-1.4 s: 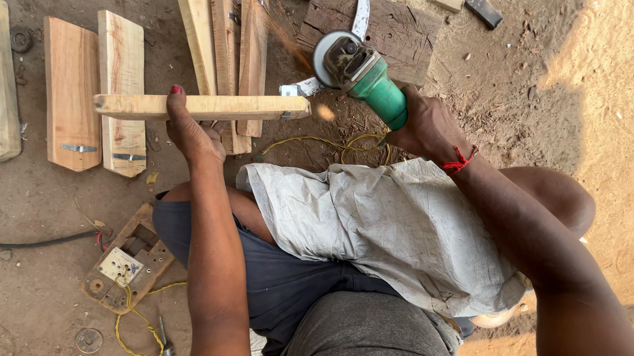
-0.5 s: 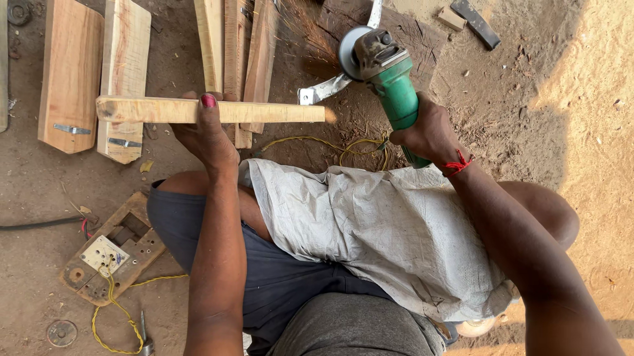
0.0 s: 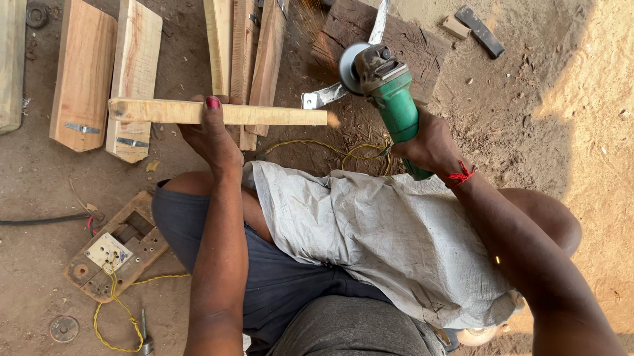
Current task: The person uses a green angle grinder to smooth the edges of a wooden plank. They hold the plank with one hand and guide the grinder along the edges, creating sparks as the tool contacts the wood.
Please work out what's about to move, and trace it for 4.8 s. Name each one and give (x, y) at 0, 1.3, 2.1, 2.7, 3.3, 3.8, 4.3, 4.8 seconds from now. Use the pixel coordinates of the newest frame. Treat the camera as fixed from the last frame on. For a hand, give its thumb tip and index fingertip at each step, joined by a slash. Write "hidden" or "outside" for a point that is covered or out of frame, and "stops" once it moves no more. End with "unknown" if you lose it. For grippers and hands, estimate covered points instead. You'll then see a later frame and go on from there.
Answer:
green angle grinder: (390, 99) (390, 75) (393, 84) (387, 88) (388, 87) (397, 81) (396, 66) (417, 72)
wooden plank with shiny curved blade: (220, 114) (280, 103) stops
left hand: (213, 103)/(210, 102) (423, 92)/(417, 96) (415, 87)/(414, 88) (408, 89)/(406, 87) (410, 88)/(408, 89) (419, 89)/(420, 90) (429, 66)/(418, 71) (445, 68)/(436, 71)
right hand: (394, 152)/(406, 109) (396, 128)/(416, 97) unknown

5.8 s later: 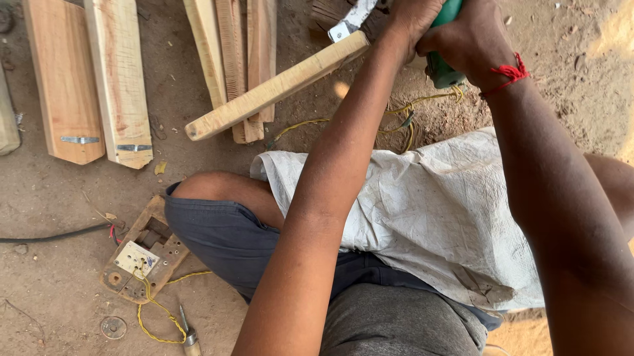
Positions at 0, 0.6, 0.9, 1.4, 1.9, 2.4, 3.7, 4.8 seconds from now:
green angle grinder: (446, 14) (450, 27) (423, 22) (410, 17) outside (407, 34) (434, 12) (417, 20)
wooden plank with shiny curved blade: (277, 86) (277, 86) (277, 86) (277, 86) (277, 86) (277, 86) (139, 73) (137, 50)
left hand: outside outside (464, 15)/(455, 17) (448, 8)/(441, 14) outside (451, 39)/(440, 40) (167, 58)/(163, 55) (182, 43)/(177, 44)
right hand: (421, 51)/(442, 10) (423, 63)/(446, 26) (425, 83)/(440, 45) (422, 81)/(435, 44) (436, 56)/(453, 20) (423, 92)/(438, 67) (434, 78)/(448, 37) (427, 73)/(440, 32)

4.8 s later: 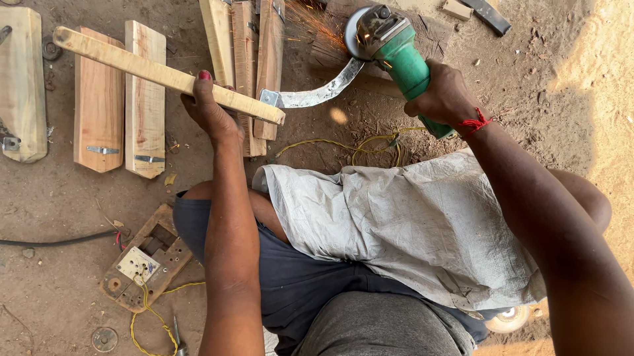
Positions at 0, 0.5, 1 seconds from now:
green angle grinder: (401, 63) (408, 56) (393, 76)
left hand: (202, 76)/(197, 77) (208, 74)/(196, 75) (216, 77)/(195, 71)
right hand: (412, 106)/(421, 73) (411, 105)/(424, 77) (398, 125)/(409, 94)

